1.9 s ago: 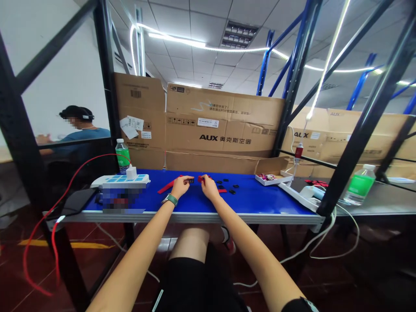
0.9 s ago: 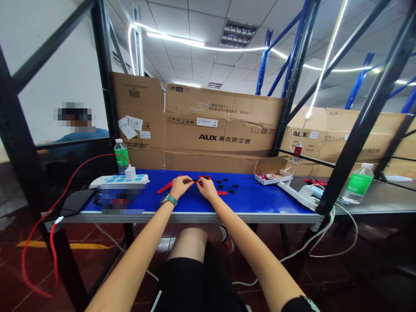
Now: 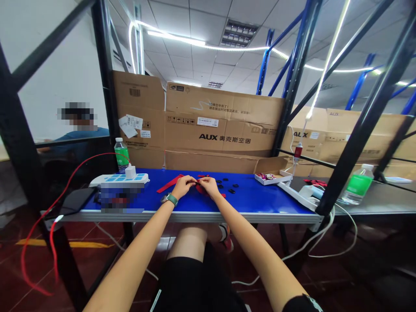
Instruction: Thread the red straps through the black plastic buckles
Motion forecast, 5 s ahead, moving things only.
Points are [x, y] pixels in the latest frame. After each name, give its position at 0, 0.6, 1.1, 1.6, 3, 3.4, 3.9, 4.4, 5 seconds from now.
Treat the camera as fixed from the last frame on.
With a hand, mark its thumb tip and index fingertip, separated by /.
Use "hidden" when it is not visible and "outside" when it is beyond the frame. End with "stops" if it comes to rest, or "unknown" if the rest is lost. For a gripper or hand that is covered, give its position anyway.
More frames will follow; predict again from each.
red strap: [199, 187] [199, 188] [199, 189] [198, 190] [198, 187] [200, 190] [204, 196] [206, 199] [200, 193]
left hand: [195, 183]/[197, 183] [194, 182]/[196, 182] [194, 182]/[195, 181] [193, 181]/[194, 182] [194, 181]/[197, 182] [193, 180]/[195, 181] [187, 176]/[189, 177] [195, 187]/[195, 185] [190, 187]/[191, 187]
right hand: [200, 181]/[199, 181] [200, 179]/[196, 178] [198, 181]/[196, 181] [198, 181]/[198, 179] [199, 182]/[199, 178] [197, 178]/[197, 176] [193, 183]/[195, 179] [195, 190]/[194, 181] [212, 185]/[210, 182]

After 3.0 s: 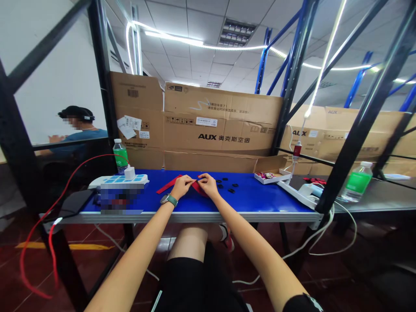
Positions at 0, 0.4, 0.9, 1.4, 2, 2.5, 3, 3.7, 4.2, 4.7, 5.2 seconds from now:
red strap: [198, 187] [199, 190] [204, 197] [205, 199] [200, 194] [204, 195] [198, 182] [197, 181] [196, 183] stops
black plastic buckle: [220, 186] [220, 186] [220, 186] [220, 186] [213, 184] [206, 181] [202, 179] [199, 180] [197, 182] [196, 182] [201, 183]
left hand: [193, 182]/[196, 182] [192, 181]/[194, 181] [186, 177]/[188, 177] [195, 188]/[195, 185] [189, 188]/[190, 188] [201, 195]/[199, 194] [195, 182]/[196, 183] [195, 181]/[196, 183] [194, 183]/[196, 185] [193, 184]/[196, 180] [197, 190]/[197, 185]
right hand: [198, 182]/[198, 179] [196, 178]/[196, 177] [192, 183]/[194, 180] [195, 190]/[193, 182] [212, 185]/[210, 182] [205, 181]/[203, 179] [204, 177]/[203, 176] [200, 179]/[200, 178] [197, 182]/[199, 180] [198, 183]/[197, 185] [200, 184]/[201, 185]

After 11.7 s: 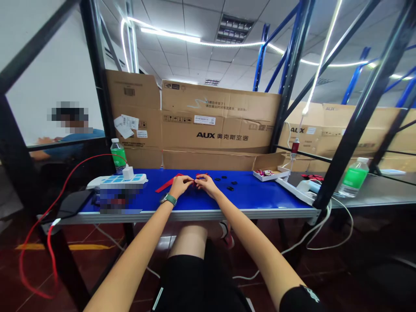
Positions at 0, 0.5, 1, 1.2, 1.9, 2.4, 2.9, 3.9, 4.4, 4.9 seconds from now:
left hand: [193, 182]/[194, 182] [193, 181]/[195, 179] [194, 182]/[195, 182] [194, 182]/[195, 182] [196, 181]/[195, 181] [190, 179]/[190, 175] [198, 187]/[197, 182] [197, 188]/[198, 185] [193, 184]/[194, 181] [200, 189]/[204, 185]
right hand: [195, 180]/[197, 177] [197, 179]/[199, 177] [197, 179]/[199, 178] [197, 178]/[198, 177] [201, 176]/[201, 176] [199, 178]/[199, 176] [198, 185]/[199, 174] [203, 185]/[199, 179] [213, 184]/[212, 180] [214, 181]/[215, 177]

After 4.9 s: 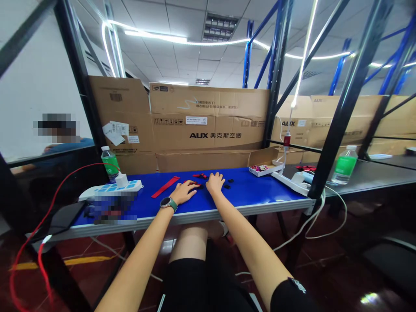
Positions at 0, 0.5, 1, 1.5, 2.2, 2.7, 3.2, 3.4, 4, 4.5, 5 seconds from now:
red strap: hidden [164, 186] [167, 191] [186, 183] [204, 192] [200, 193] [191, 188] [197, 180] [198, 180] [198, 180] [200, 185]
black plastic slider buckle: hidden hidden [213, 171] [212, 171] [209, 172] [198, 177] [182, 177] [184, 178] [193, 181] [195, 179] hidden
left hand: [196, 191]/[200, 185] [192, 183]/[193, 176] [176, 186]/[175, 185] [183, 179]/[184, 180] [204, 193]/[204, 194] [196, 181]/[197, 175] [181, 176]/[183, 177] [183, 177]/[185, 178] [194, 180]/[193, 185] [195, 181]/[194, 185] [195, 183]/[198, 184]
right hand: [210, 181]/[211, 177] [220, 180]/[216, 179] [216, 173]/[212, 169] [215, 172]/[211, 169] [211, 173]/[209, 169] [200, 180]/[200, 177] [199, 187]/[195, 185] [200, 180]/[200, 181] [199, 181]/[201, 183] [197, 182]/[198, 184] [197, 180]/[197, 180]

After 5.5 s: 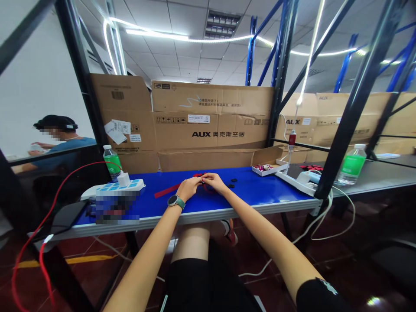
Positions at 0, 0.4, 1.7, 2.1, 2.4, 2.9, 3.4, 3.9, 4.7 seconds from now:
red strap: [203, 185] [204, 185] [203, 189] [203, 189] [204, 193] [208, 191] [208, 195] [205, 192] [199, 190]
left hand: [200, 183]/[204, 182] [201, 184]/[204, 183] [198, 181]/[200, 183] [198, 182]/[200, 181] [195, 180]/[197, 179] [197, 180]/[198, 180] [196, 180]/[198, 183] [191, 178]/[194, 179] [187, 180]/[189, 181]
right hand: [202, 180]/[201, 179] [204, 180]/[203, 177] [203, 181]/[201, 181] [203, 180]/[202, 175] [198, 189]/[199, 175] [202, 181]/[199, 180] [201, 179]/[201, 181] [201, 181]/[201, 179] [226, 182]/[227, 179]

